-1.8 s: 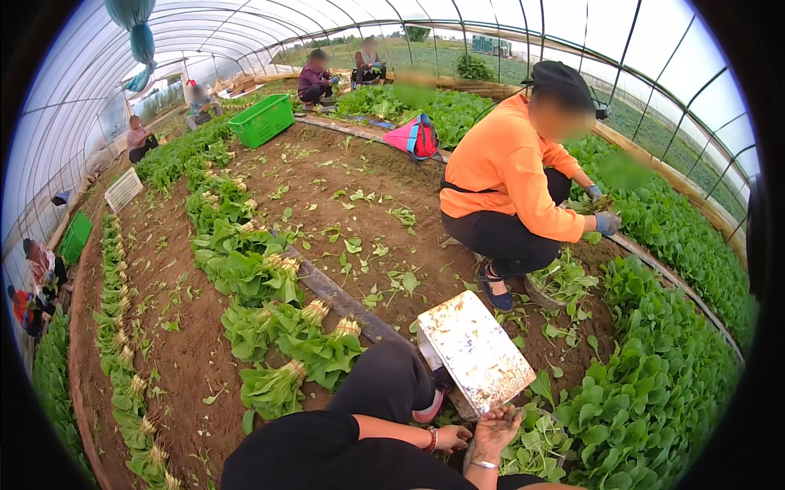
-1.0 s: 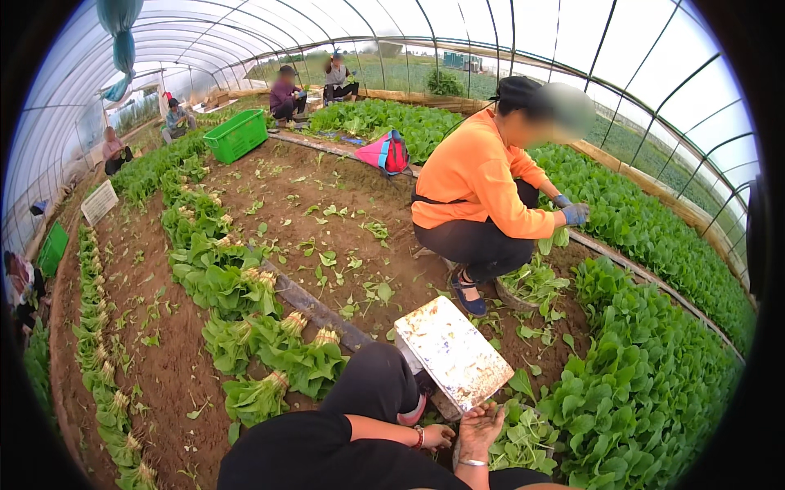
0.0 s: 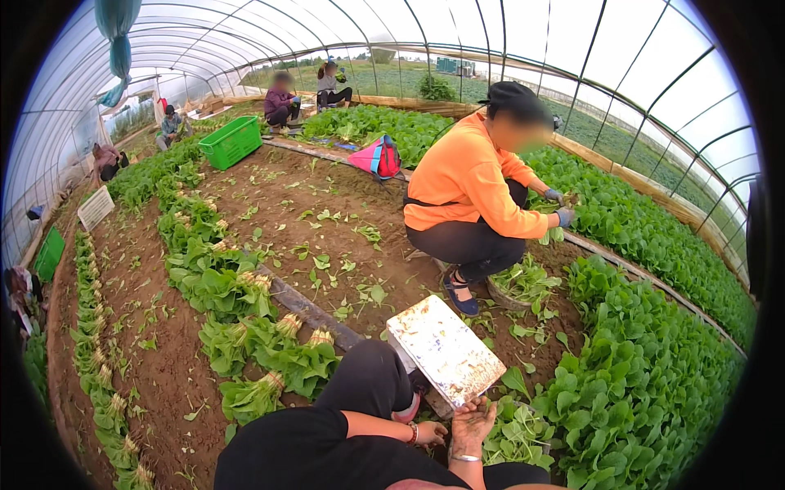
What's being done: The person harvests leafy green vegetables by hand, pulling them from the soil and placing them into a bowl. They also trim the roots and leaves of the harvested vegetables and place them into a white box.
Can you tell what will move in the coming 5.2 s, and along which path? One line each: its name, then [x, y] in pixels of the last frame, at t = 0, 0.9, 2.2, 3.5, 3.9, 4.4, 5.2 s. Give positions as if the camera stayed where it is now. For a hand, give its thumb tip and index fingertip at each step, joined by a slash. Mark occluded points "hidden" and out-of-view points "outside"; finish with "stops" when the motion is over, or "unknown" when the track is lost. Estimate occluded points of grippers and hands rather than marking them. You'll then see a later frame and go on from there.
left hand: [444, 442]/[446, 432] [457, 415]/[462, 403] [314, 438]/[308, 429] [313, 433]/[308, 426] [312, 438]/[305, 431] [314, 430]/[306, 423] [293, 433]/[285, 426]
right hand: [497, 402]/[485, 401] [506, 398]/[494, 395] [468, 389]/[474, 381] [475, 351]/[459, 352] [476, 388]/[456, 392] [425, 344]/[402, 349] [430, 339]/[407, 343]

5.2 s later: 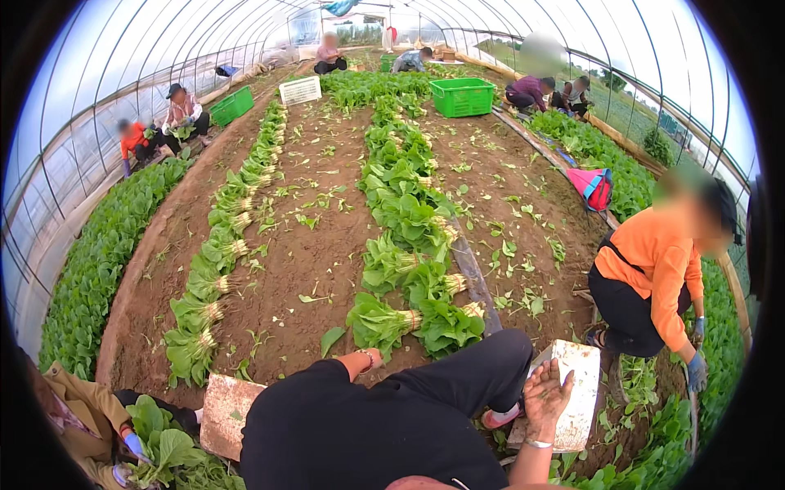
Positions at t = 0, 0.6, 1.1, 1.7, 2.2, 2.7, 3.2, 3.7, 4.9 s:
left hand: [382, 370]/[378, 361] [393, 373]/[390, 364] [378, 357]/[376, 346] [400, 371]/[400, 363] [367, 374]/[365, 368] [402, 373]/[400, 368] [399, 377]/[396, 372] [432, 343]/[428, 333] [457, 372]/[455, 365]
right hand: [572, 366]/[555, 358] [564, 452]/[550, 439] [564, 371]/[546, 358] [571, 435]/[559, 423] [588, 350]/[569, 341] [679, 300]/[662, 277] [695, 267]/[686, 240] [708, 294]/[698, 262] [534, 434]/[559, 424]

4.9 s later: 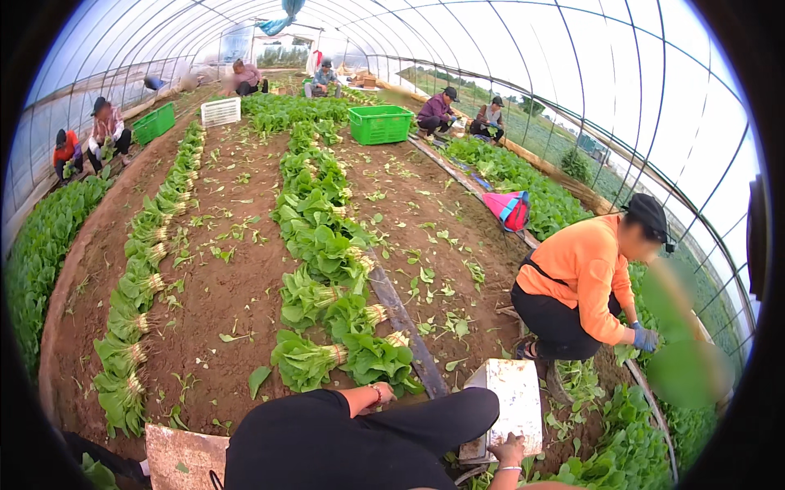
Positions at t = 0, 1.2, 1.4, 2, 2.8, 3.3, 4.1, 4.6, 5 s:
left hand: [399, 401]/[395, 394] [459, 359]/[451, 353] [460, 361]/[453, 358] [479, 337]/[481, 328] [439, 358]/[444, 358] [444, 342]/[448, 338] [544, 471]/[556, 466] [545, 470]/[560, 466] [538, 472]/[561, 469]
right hand: [489, 451]/[513, 438] [487, 459]/[500, 442] [490, 453]/[507, 439] outside outside [552, 461]/[547, 441] outside outside outside

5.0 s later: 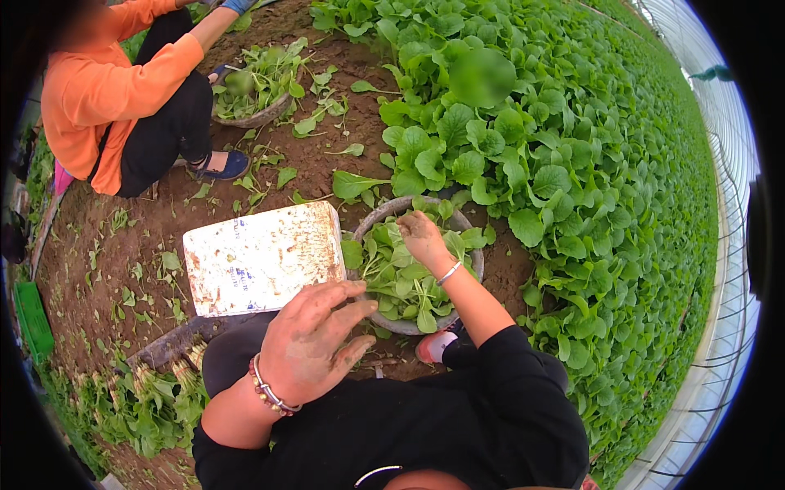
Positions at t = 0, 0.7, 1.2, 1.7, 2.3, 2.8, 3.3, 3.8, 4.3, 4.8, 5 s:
bunch of leafy greens: hidden hidden hidden hidden [363, 151] [375, 276] [295, 260] [292, 260] [330, 283] [305, 272] [304, 271]
left hand: [363, 343]/[374, 309] [331, 327]/[326, 287] [354, 318]/[352, 276] [361, 308]/[362, 268] [352, 294]/[348, 256] [380, 244]/[373, 195] [357, 246]/[371, 225] [345, 245]/[369, 219] [324, 275]/[316, 254] [302, 273]/[303, 259] [298, 275]/[301, 255]
right hand: [401, 230]/[396, 224] [397, 163]/[403, 148] [404, 193]/[405, 184] [415, 197]/[418, 188] [392, 143]/[379, 122] [399, 229]/[378, 201] [397, 245]/[384, 224] [387, 245]/[370, 233] [374, 210]/[372, 209] [427, 160]/[427, 160] [435, 170]/[437, 165]

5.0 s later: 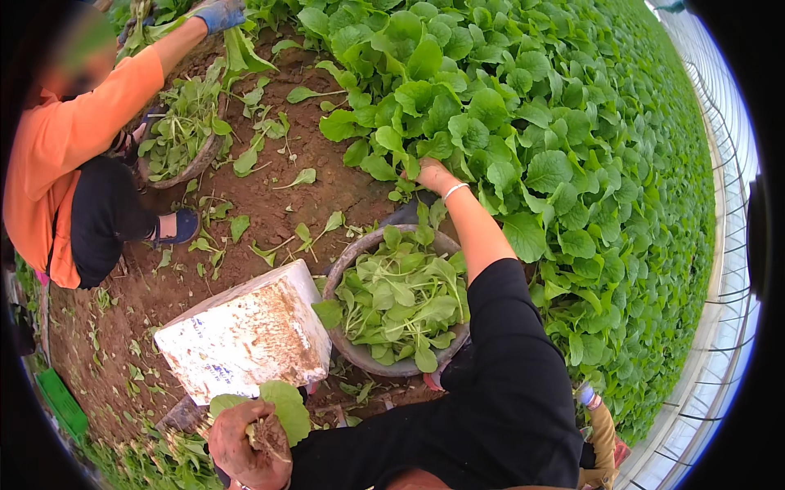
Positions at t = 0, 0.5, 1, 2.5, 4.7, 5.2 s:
bunch of leafy greens: [266, 416] [258, 425] [249, 428] [310, 404] [295, 448] [256, 401]
left hand: [263, 417]/[255, 405] [284, 420]/[270, 406] [299, 405]/[277, 379] [327, 409]/[309, 379] [277, 447]/[274, 434] [294, 398]/[285, 373]
right hand: [411, 176]/[412, 167] [410, 183]/[412, 175] [417, 186]/[420, 173] [331, 254]/[330, 220] [314, 254]/[306, 249] [393, 188]/[395, 172]

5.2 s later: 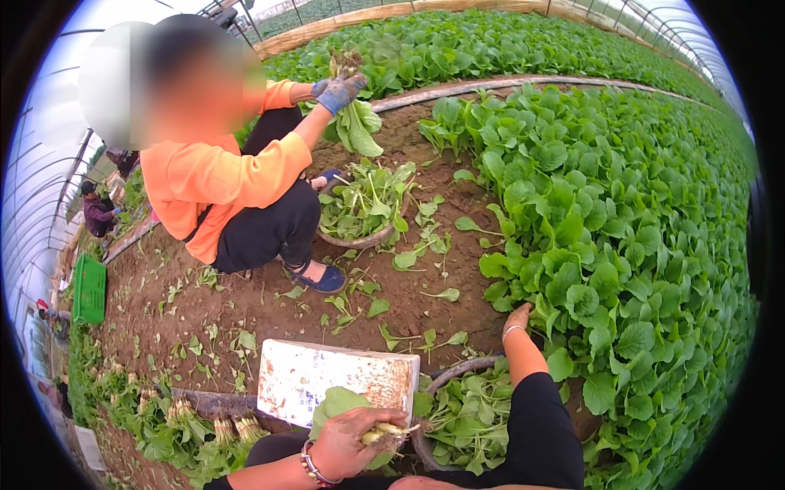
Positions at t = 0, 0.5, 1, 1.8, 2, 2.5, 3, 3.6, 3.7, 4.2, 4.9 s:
bunch of leafy greens: [356, 425] [359, 417] [388, 456] [378, 412] [382, 422] [427, 462] [390, 457] [353, 417] [339, 418] [363, 411] [391, 460]
leafy green plant: hidden hidden [438, 319] [451, 409] [455, 408] hidden hidden hidden hidden hidden hidden
leafy green plant: hidden hidden hidden hidden hidden hidden hidden hidden hidden [547, 328] [461, 343]
left hand: [386, 437]/[397, 415] [395, 434]/[410, 408] [404, 439]/[410, 407] [427, 434]/[444, 416] [425, 436]/[443, 421] [439, 441]/[446, 408] [398, 444]/[396, 428] [341, 432]/[324, 423] [298, 422]/[306, 442] [354, 431]/[347, 416] [425, 463]/[435, 441]
right hand: [507, 327]/[513, 314] [508, 332]/[514, 324] [471, 312]/[465, 302] [507, 398]/[508, 371] [542, 394]/[549, 372] [490, 440]/[489, 424] [462, 426]/[470, 397] [515, 332]/[513, 318] [511, 327]/[512, 315] [517, 331]/[520, 322] [496, 339]/[496, 308]

